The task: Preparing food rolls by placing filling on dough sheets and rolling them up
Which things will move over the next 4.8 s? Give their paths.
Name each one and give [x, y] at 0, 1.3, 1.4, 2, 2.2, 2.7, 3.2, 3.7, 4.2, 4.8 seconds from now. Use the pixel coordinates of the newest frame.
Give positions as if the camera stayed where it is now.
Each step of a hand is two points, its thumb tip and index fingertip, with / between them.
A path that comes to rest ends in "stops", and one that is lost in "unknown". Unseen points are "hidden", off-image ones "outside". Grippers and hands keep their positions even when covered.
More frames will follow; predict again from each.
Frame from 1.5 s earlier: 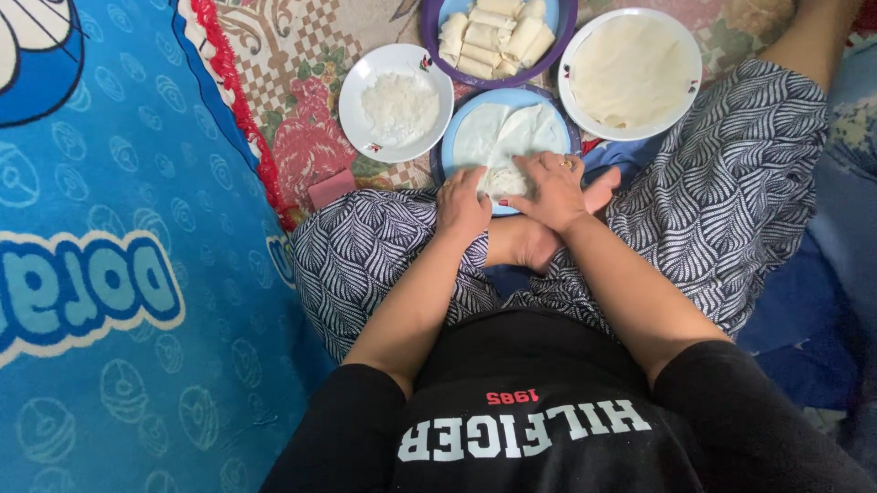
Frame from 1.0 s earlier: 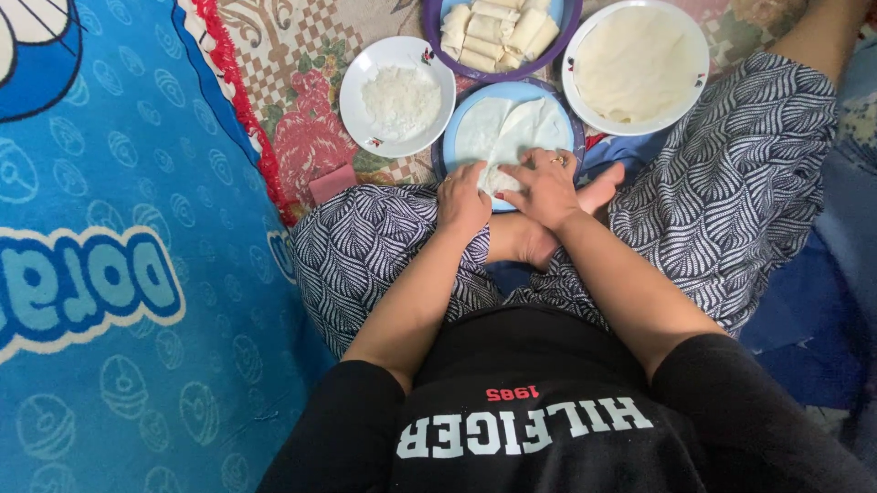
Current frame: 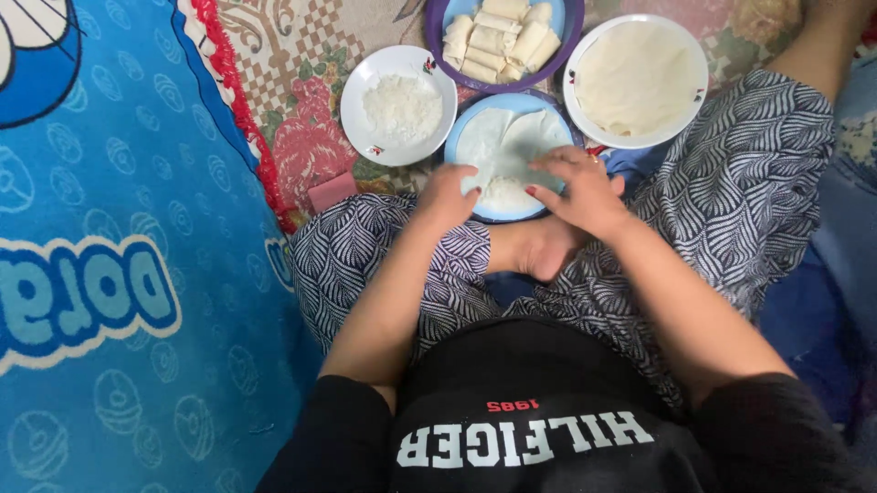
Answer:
pinch of white shredded filling: hidden [388, 126] [394, 127] [485, 167] [504, 190] hidden hidden hidden hidden hidden
left hand: [475, 188]/[477, 171] [398, 135]/[396, 134] [402, 129]/[398, 126] [488, 170]/[492, 166] [503, 190]/[501, 199] [493, 189]/[500, 180] [498, 197]/[494, 181] [502, 202]/[494, 181] [499, 200]/[497, 178] [503, 192]/[501, 188]
right hand: [532, 191]/[530, 168] [543, 180]/[548, 178] [544, 178]/[548, 177] [545, 179]/[551, 181] [546, 180]/[553, 182] [533, 190]/[542, 186] [514, 213]/[515, 178] [516, 208]/[517, 180] [514, 202]/[513, 180] [512, 212]/[508, 184]

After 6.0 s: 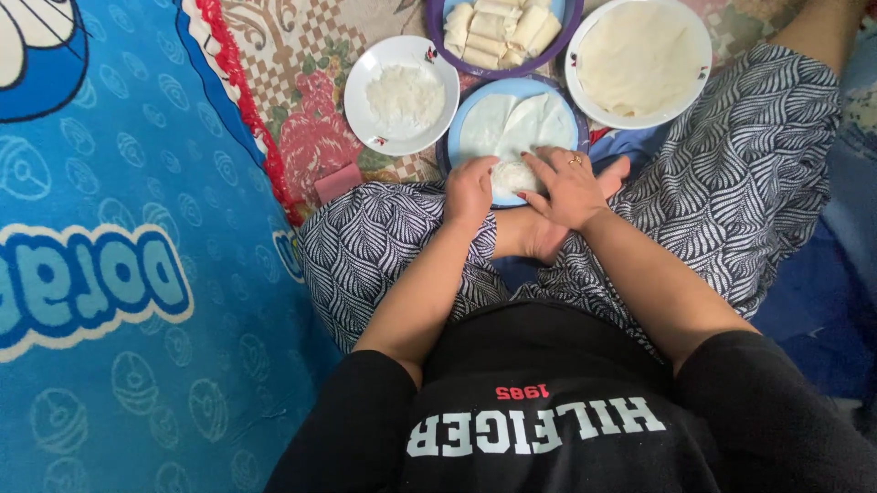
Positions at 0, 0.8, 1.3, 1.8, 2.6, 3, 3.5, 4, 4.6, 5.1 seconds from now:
left hand: [486, 167]/[498, 158] [492, 169]/[492, 158] [493, 202]/[487, 196] [498, 174]/[484, 188] [496, 165]/[492, 169] [500, 162]/[495, 156] [517, 184]/[497, 140] [521, 134]/[509, 110] [520, 127]/[506, 113] [521, 137]/[502, 112]
right hand: [520, 196]/[523, 156] [522, 187]/[524, 162] [525, 183]/[527, 159] [523, 181]/[527, 159] [539, 169]/[543, 146] [532, 168]/[539, 147] [521, 137]/[520, 108] [564, 115]/[566, 84] [550, 123]/[560, 94] [518, 132]/[517, 98]

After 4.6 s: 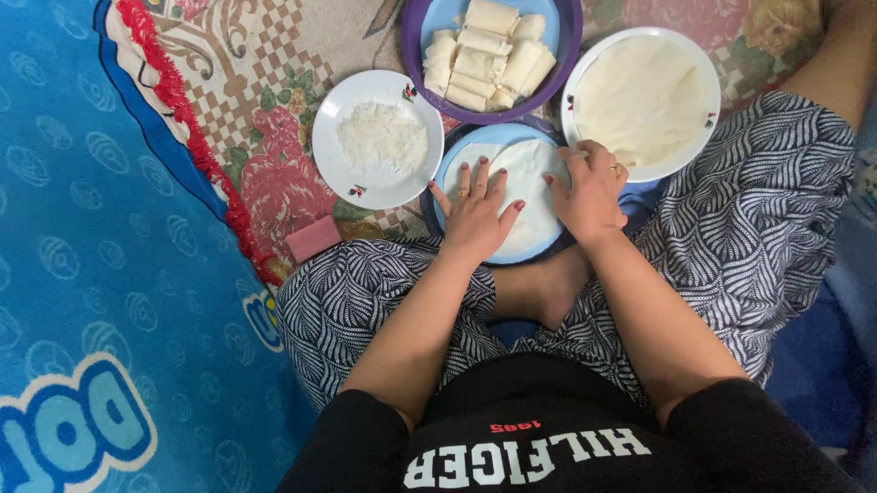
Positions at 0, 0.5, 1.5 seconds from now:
right hand: [550, 180]/[562, 150] [517, 193]/[515, 154] [510, 199]/[507, 156]

